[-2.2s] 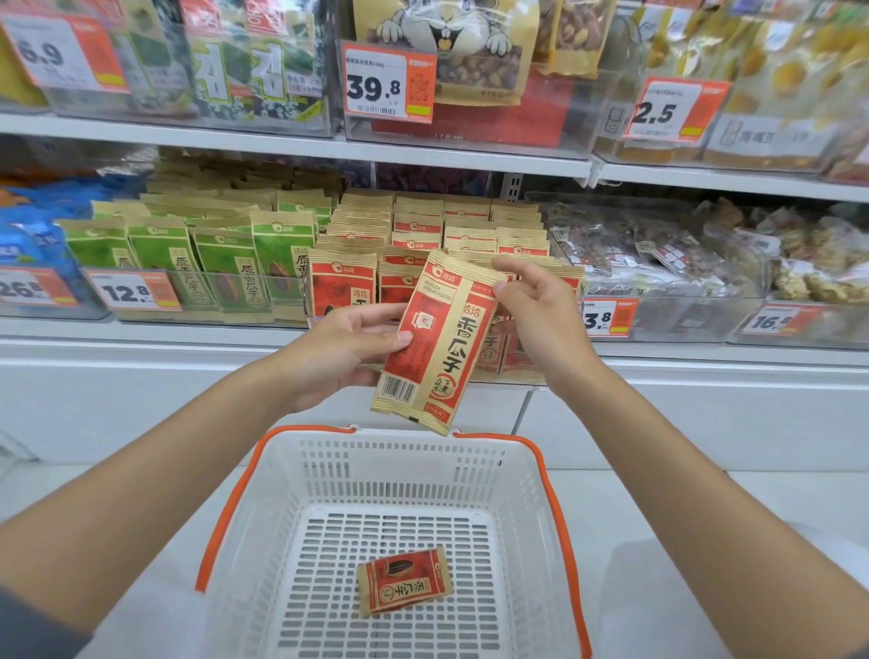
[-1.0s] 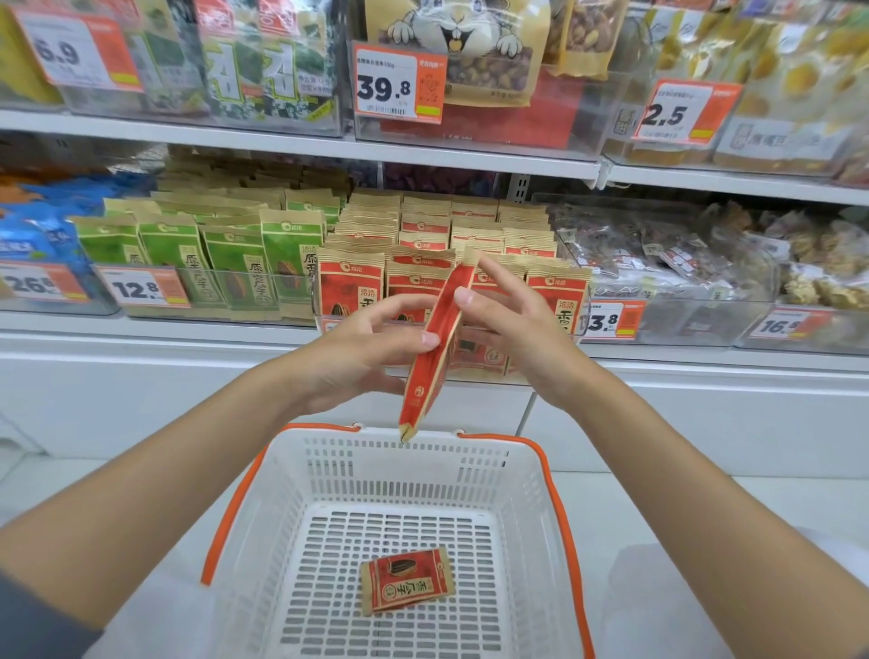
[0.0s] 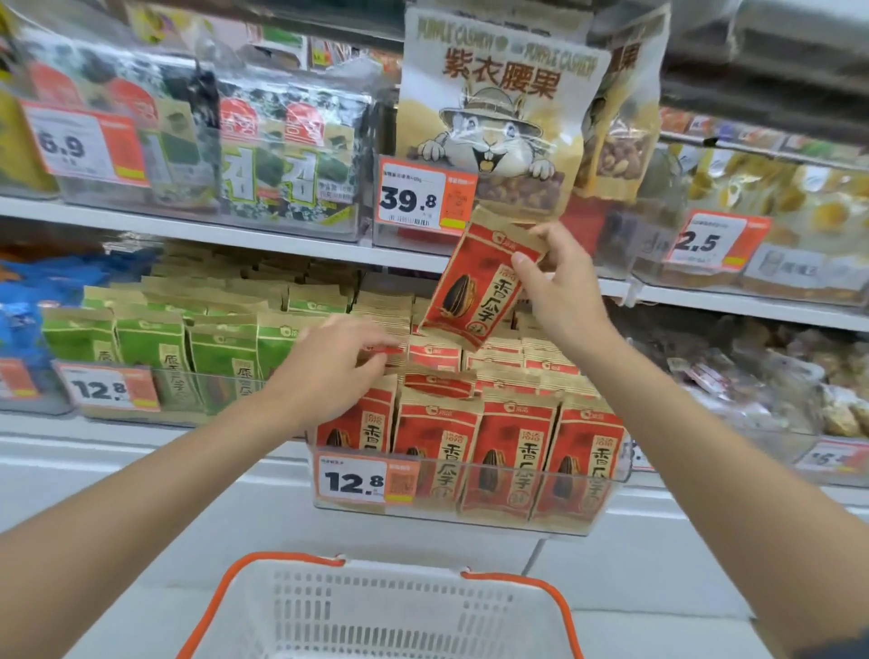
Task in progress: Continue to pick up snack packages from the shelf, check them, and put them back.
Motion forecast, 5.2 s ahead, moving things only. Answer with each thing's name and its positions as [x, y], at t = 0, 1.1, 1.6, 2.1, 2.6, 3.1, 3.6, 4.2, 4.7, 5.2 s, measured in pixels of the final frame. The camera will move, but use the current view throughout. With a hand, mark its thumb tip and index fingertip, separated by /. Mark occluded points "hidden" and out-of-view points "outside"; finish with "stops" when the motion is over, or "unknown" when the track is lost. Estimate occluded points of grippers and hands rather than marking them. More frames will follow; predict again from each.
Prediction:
red sunflower seed packet: [479, 279] [437, 366] [437, 370] [437, 370] hidden hidden hidden hidden hidden hidden
red sunflower seed packet: [434, 355] [434, 355] [434, 355] [443, 320] [463, 389] [479, 492] [472, 500] [438, 419] [422, 410] [416, 419]
left hand: [387, 351]/[402, 336] [384, 351]/[400, 342] [385, 349]/[399, 341] [382, 340]/[398, 326] [415, 353]/[443, 406] [445, 479]/[462, 481] [431, 475]/[455, 503] [392, 416]/[422, 423] [387, 405]/[405, 374] [442, 471]/[438, 400]
right hand: [518, 253]/[516, 247] [456, 379]/[449, 374] [438, 361]/[445, 306] [462, 288]/[455, 291] [523, 307]/[512, 289] [496, 386]/[521, 401] [556, 410]/[537, 394] [430, 509]/[448, 449] [463, 535]/[446, 453] [457, 534]/[436, 446]

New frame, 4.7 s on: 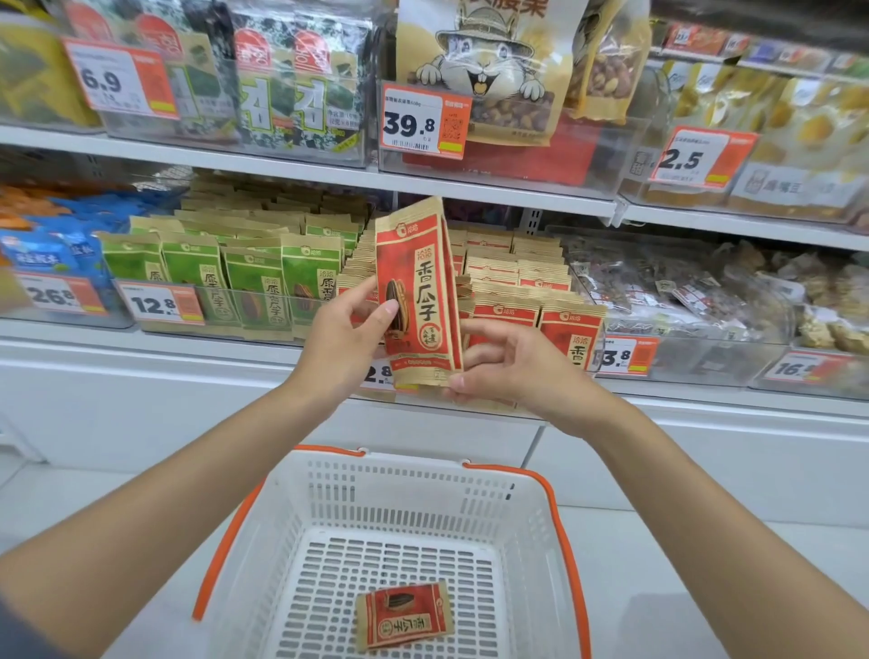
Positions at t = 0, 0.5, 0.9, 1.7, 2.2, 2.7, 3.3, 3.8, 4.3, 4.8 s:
red sunflower seed packet: [418, 295] [413, 300] [444, 350] [455, 370] [460, 365] [455, 353] [431, 319] [423, 308] [422, 315] [464, 363]
left hand: [392, 296]/[406, 272] [434, 337]/[434, 295] [458, 396]/[452, 317] [450, 418]/[468, 356] [444, 374]/[460, 351] [432, 356]/[447, 333] [406, 322]/[413, 300] [420, 310]/[422, 281] [419, 320]/[434, 288] [447, 346]/[472, 337]
right hand: [452, 391]/[438, 331] [446, 387]/[431, 327] [459, 313]/[474, 267] [467, 310]/[470, 277] [504, 298]/[504, 302] [514, 301]/[506, 287] [445, 401]/[460, 315] [430, 394]/[433, 306] [440, 383]/[437, 312] [476, 329]/[501, 271]

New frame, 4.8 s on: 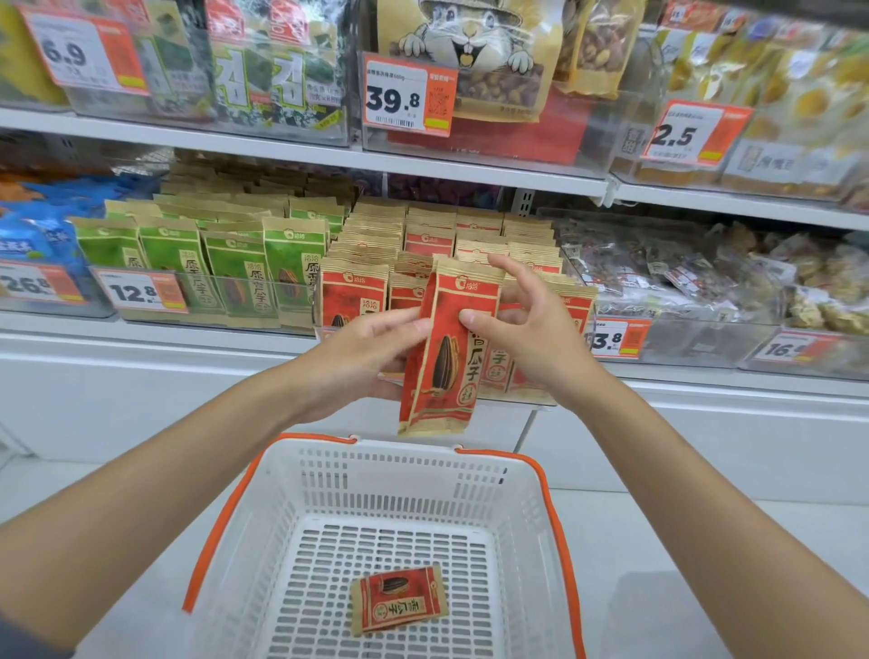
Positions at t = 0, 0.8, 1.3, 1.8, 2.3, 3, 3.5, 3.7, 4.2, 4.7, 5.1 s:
red sunflower seed packet: [451, 347] [510, 158] [429, 249] [428, 256] [428, 256] hidden hidden hidden hidden hidden hidden
red sunflower seed packet: [428, 240] [428, 240] [428, 240] [428, 240] [431, 223] [433, 325] [445, 362] [439, 354] [419, 307] [418, 306] [399, 279]
left hand: [433, 329]/[459, 320] [368, 245]/[390, 223] [383, 245]/[392, 236] [378, 229]/[383, 235] [364, 222]/[375, 215] [418, 306]/[433, 321] [428, 360]/[441, 363] [420, 353]/[433, 357] [403, 308]/[412, 313] [396, 302]/[406, 310] [426, 294]/[384, 244]
right hand: [463, 311]/[489, 252] [548, 147]/[563, 131] [445, 239]/[435, 240] [420, 244]/[431, 216] [438, 199]/[439, 207] [473, 258]/[460, 249] [474, 284]/[472, 304] [489, 287]/[485, 301] [390, 374]/[449, 306] [437, 396]/[424, 365] [409, 370]/[408, 317]

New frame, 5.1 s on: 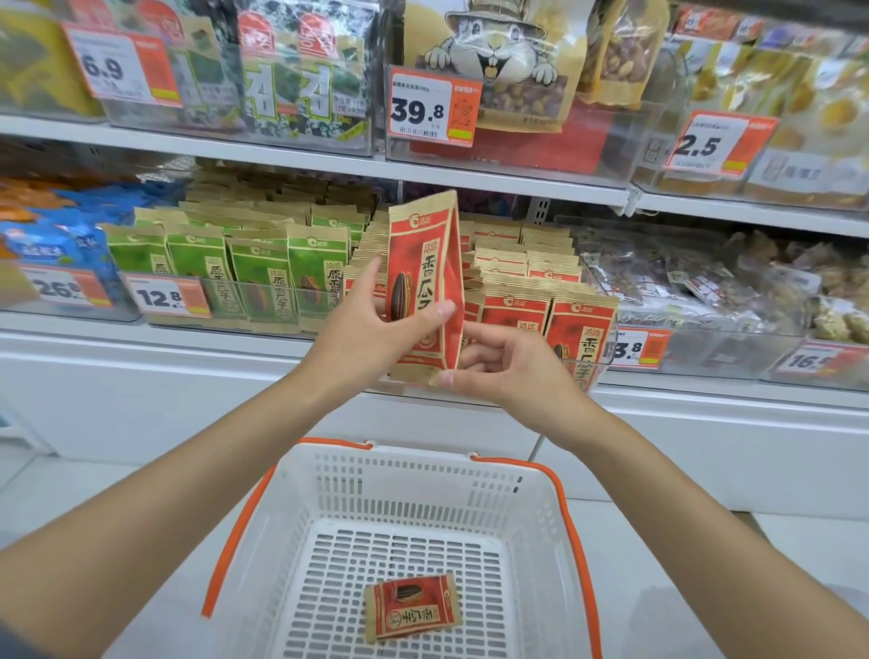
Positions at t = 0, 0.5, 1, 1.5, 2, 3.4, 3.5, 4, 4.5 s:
red sunflower seed packet: [424, 288] [420, 285] [437, 325] [458, 361] [468, 364] [439, 286] [437, 282] [438, 304] [444, 310]
left hand: [454, 304]/[409, 253] [442, 311]/[444, 299] [462, 363]/[458, 313] [464, 409]/[485, 359] [472, 401]/[483, 369] [422, 308]/[411, 266] [442, 300]/[430, 268] [438, 328]/[453, 299] [439, 312]/[465, 281]
right hand: [434, 379]/[435, 327] [446, 372]/[437, 318] [450, 359]/[445, 309] [471, 322]/[493, 259] [479, 305]/[508, 282] [459, 342]/[455, 310] [450, 345]/[446, 304] [440, 350]/[437, 292] [454, 315]/[460, 253]

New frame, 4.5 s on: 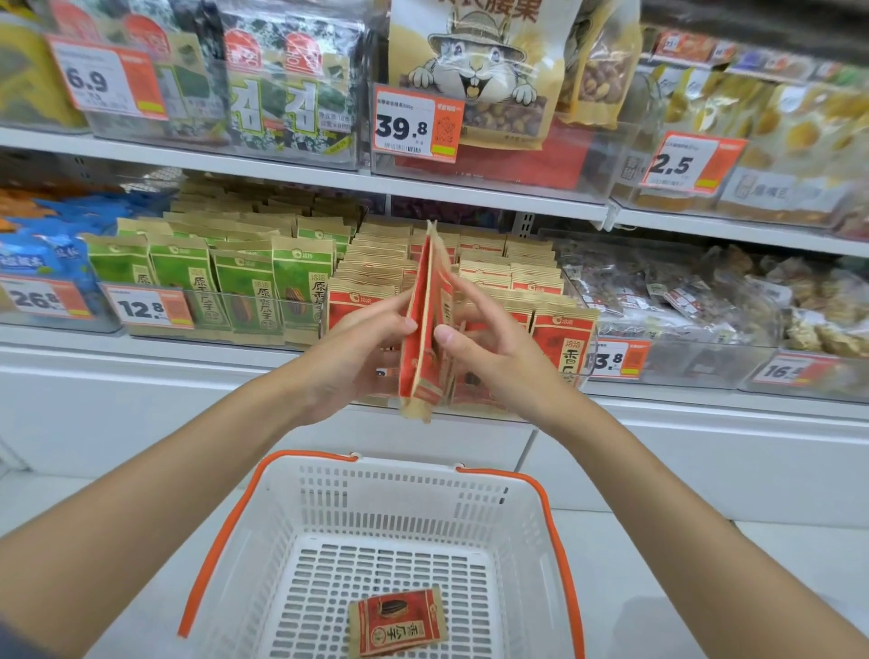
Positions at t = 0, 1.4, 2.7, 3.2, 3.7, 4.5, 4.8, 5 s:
red sunflower seed packet: [425, 323] [448, 224] hidden hidden hidden hidden hidden hidden
red sunflower seed packet: hidden hidden [462, 168] [477, 339] [472, 357] [446, 305] [440, 293] [434, 302]
left hand: [420, 326]/[446, 295] [404, 265]/[407, 254] [432, 192]/[425, 171] [443, 349]/[459, 340] [433, 372]/[445, 361] [416, 320]/[411, 301] [436, 313]/[421, 293] [457, 339]/[448, 302]
right hand: [434, 329]/[441, 268] [469, 205]/[464, 199] [496, 106]/[482, 101] [487, 254]/[507, 253] [530, 293]/[522, 273] [477, 384]/[474, 350] [461, 389]/[468, 342] [436, 404]/[449, 348]

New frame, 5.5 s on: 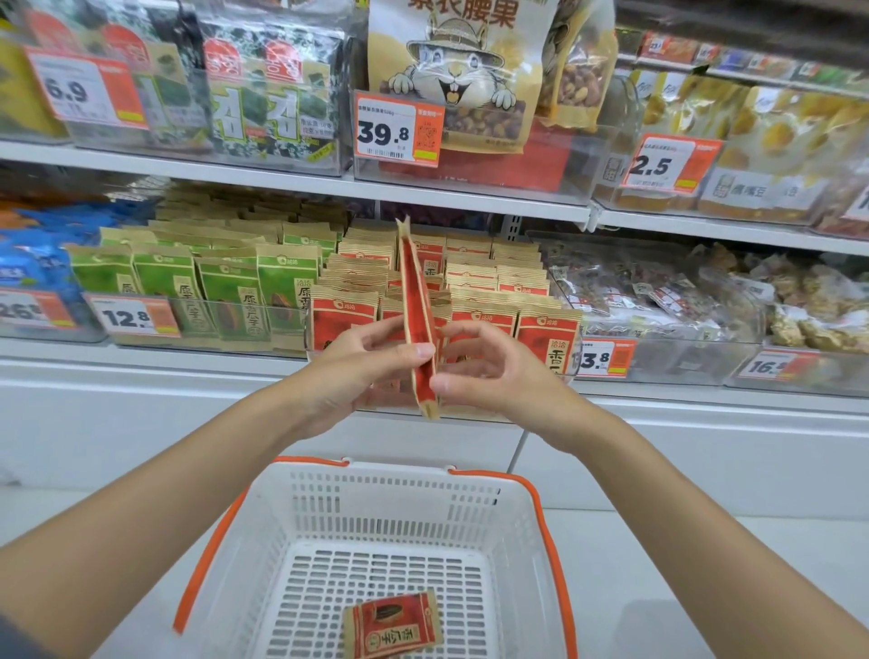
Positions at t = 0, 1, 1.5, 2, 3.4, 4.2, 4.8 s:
red sunflower seed packet: [417, 317] [450, 374] [450, 357] [434, 315] [429, 342] [445, 390] [465, 271]
left hand: [441, 358]/[441, 326] [451, 389]/[477, 389] [422, 358]/[441, 362] [411, 328]/[422, 321] [431, 379]/[434, 324] [434, 434]/[464, 375] [412, 292]/[421, 283]
right hand: [423, 386]/[436, 332] [492, 305]/[498, 306] [522, 311]/[516, 292] [430, 393]/[437, 360] [446, 354]/[451, 309] [456, 335]/[463, 290] [496, 250]/[505, 207]

